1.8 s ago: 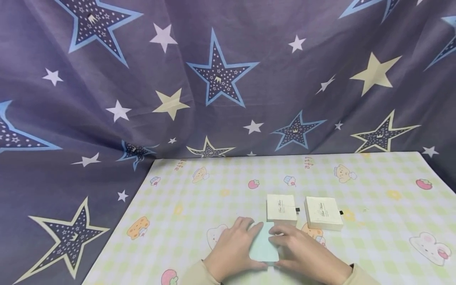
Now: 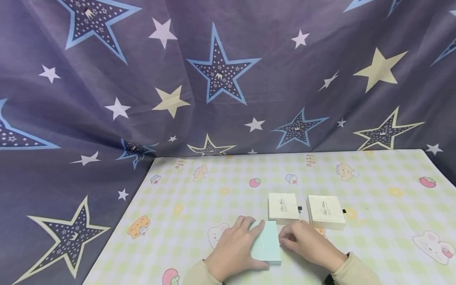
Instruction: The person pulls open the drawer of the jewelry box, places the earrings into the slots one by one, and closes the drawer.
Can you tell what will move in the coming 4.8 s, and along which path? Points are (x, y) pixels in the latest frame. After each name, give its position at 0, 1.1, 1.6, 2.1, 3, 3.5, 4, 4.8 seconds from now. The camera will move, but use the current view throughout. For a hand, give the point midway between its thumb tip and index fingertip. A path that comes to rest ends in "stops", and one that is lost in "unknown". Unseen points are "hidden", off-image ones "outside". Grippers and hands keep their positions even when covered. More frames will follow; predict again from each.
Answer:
mint green jewelry box with drawer: (265, 242) (274, 242) stops
right hand: (271, 243) (298, 244) (305, 243) (307, 244) (328, 220) (353, 209) (357, 208) (356, 208)

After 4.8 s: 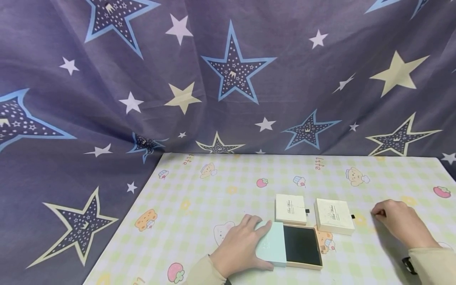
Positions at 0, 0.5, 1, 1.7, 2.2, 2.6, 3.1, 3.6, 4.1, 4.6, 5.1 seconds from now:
small star earring: hidden hidden hidden (360, 215) (343, 218) (330, 220) (317, 228) (310, 234) (305, 238) (300, 242) (302, 243)
right hand: (366, 213) (367, 210) (368, 209) (355, 214) (337, 216) (325, 219) (313, 225) (303, 233) (298, 238) (295, 241) (296, 243)

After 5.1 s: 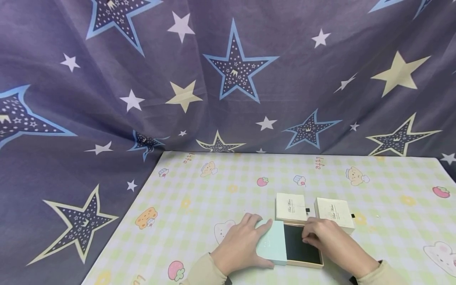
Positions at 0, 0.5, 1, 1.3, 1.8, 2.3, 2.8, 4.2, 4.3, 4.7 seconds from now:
right hand: (296, 241) (298, 239) (298, 237) (295, 238) (294, 240) (301, 230) (326, 215) (372, 226) stops

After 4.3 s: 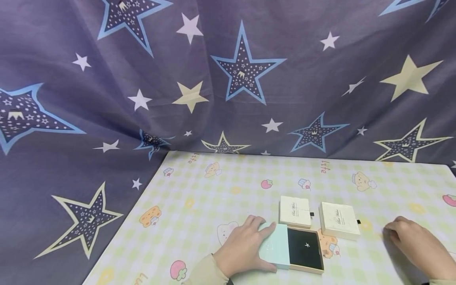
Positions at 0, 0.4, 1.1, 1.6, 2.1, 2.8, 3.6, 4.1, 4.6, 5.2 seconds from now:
small star earring: hidden hidden hidden (382, 229) (371, 227) (323, 231) (292, 242) stops
right hand: (381, 234) (381, 234) (381, 230) (376, 230) (363, 228) (318, 229) (286, 241) stops

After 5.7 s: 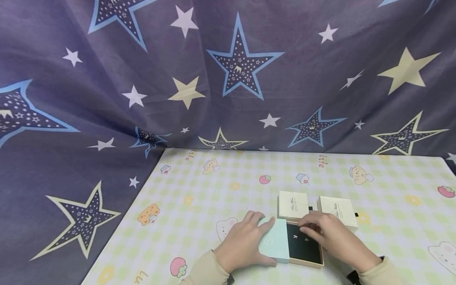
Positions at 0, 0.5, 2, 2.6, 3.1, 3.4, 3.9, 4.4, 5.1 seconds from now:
mint green jewelry box with drawer: (286, 241) (286, 241) (280, 241) (274, 241) (273, 241) (273, 240) (273, 239) (258, 228) (247, 205)
left hand: (270, 238) (270, 238) (270, 239) (270, 238) (270, 238) (269, 238) (269, 238) (254, 226) (245, 205)
right hand: (291, 227) (313, 232) (302, 244) (288, 242) (281, 237) (279, 241) (277, 242) (261, 233) (251, 211)

